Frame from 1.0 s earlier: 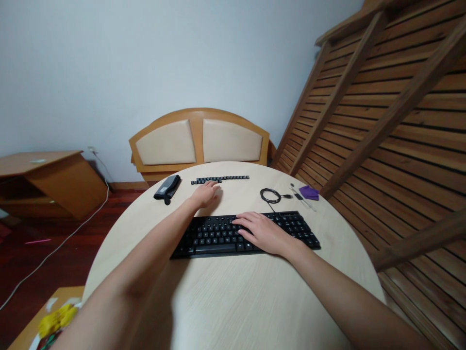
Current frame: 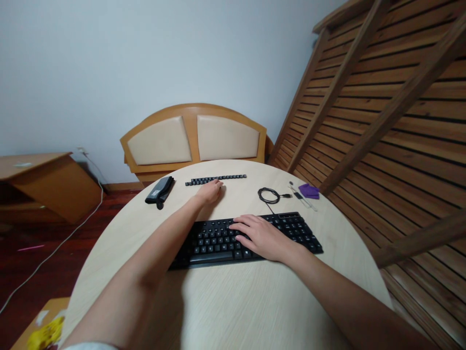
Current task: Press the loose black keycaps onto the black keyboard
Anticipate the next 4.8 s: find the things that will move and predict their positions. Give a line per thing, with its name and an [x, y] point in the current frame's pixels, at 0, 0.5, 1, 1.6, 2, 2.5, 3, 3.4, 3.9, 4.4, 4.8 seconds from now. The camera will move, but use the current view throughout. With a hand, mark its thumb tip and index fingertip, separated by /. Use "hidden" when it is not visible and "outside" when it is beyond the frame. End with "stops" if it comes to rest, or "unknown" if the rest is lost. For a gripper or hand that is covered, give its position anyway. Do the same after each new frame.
black keycap: [220, 184] [216, 207] [219, 228] [220, 230] [220, 232] [220, 231] [219, 233] hidden hidden hidden hidden
left hand: [217, 191]/[223, 186] [216, 208]/[222, 208] [217, 228]/[223, 224] [220, 229]/[224, 226] [219, 230]/[226, 228] [219, 230]/[224, 226] [222, 232]/[226, 231] [221, 235]/[225, 230] [222, 233]/[224, 231] [214, 203]/[214, 199] [214, 192]/[217, 182]

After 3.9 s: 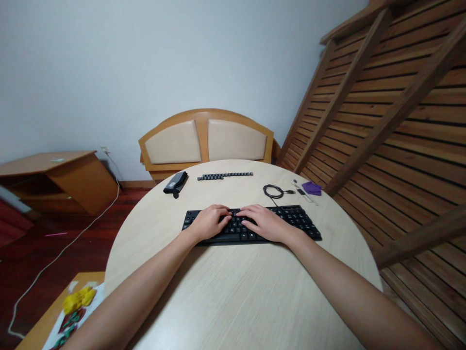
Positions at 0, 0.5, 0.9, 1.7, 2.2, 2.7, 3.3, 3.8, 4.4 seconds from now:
black keycap: [222, 178] [222, 178] [223, 183] [225, 193] [222, 205] [222, 213] stops
left hand: [231, 217]/[232, 217] [224, 194]/[223, 192] [223, 187]/[226, 178] [223, 195]/[225, 197] [221, 206]/[224, 204] [222, 214]/[226, 212] stops

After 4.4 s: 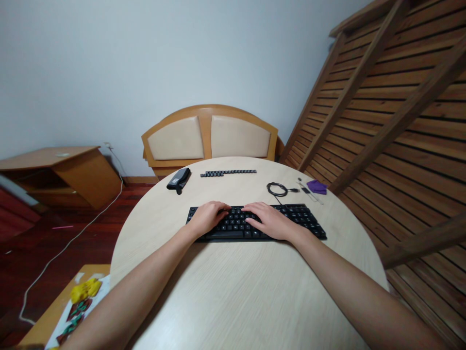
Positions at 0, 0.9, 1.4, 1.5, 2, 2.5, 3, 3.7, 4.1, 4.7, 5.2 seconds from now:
black keycap: [222, 175] [222, 175] [222, 175] [222, 175] [222, 175] [222, 175] [225, 178] [228, 183] [225, 195] [228, 207] [230, 209]
left hand: [227, 213]/[231, 211] [228, 213]/[230, 215] [227, 214]/[229, 215] [227, 215]/[228, 216] [228, 231]/[230, 210] [219, 236]/[221, 208] stops

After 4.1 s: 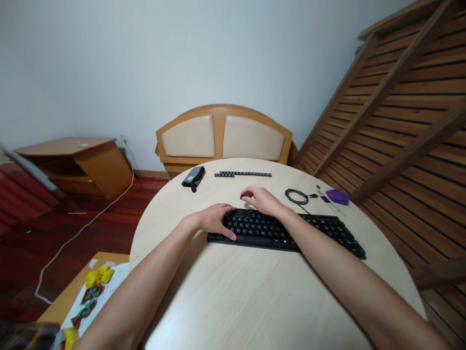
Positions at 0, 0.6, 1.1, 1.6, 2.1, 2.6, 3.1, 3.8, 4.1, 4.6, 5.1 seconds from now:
black keycap: [242, 197] [247, 210] [248, 212] [248, 212] [249, 213] [248, 212] [248, 212] [248, 214] [247, 214] [247, 215] hidden
right hand: [243, 198]/[241, 196] [247, 212]/[245, 210] [248, 215]/[245, 213] [248, 217]/[246, 215] [247, 218]/[246, 215] [247, 214]/[246, 215] [247, 215]/[248, 215] stops

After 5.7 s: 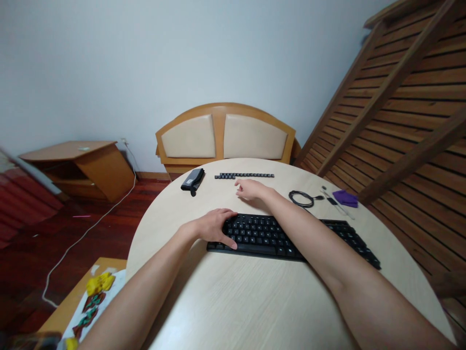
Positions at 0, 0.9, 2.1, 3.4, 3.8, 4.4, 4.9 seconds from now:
black keycap: [234, 178] [238, 191] [243, 216] stops
left hand: [237, 250]/[239, 215] [237, 251]/[239, 216] [242, 221]/[243, 215] stops
right hand: [238, 194]/[235, 186] [240, 192]/[239, 191] [245, 219]/[243, 214] [248, 211]/[246, 211] [248, 212]/[245, 213] [246, 219]/[243, 219] [246, 219]/[245, 220]

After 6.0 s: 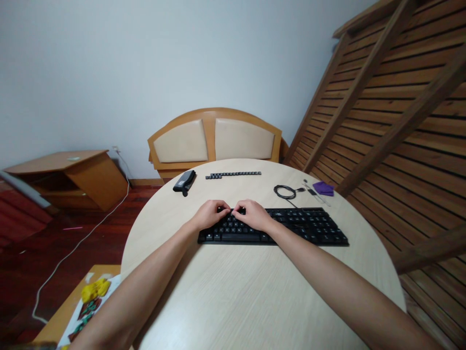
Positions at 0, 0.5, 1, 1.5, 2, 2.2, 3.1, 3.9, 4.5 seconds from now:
black keycap: [221, 177] [221, 177] [221, 182] [221, 186] [221, 192] [223, 196] [230, 211] [227, 212] [226, 213]
left hand: [229, 211]/[231, 212] [218, 188]/[221, 179] [221, 184]/[223, 177] [222, 183]/[224, 180] [221, 192]/[224, 192] [224, 197]/[226, 196] [231, 213]/[231, 210] [226, 215]/[228, 213] [224, 215]/[228, 215]

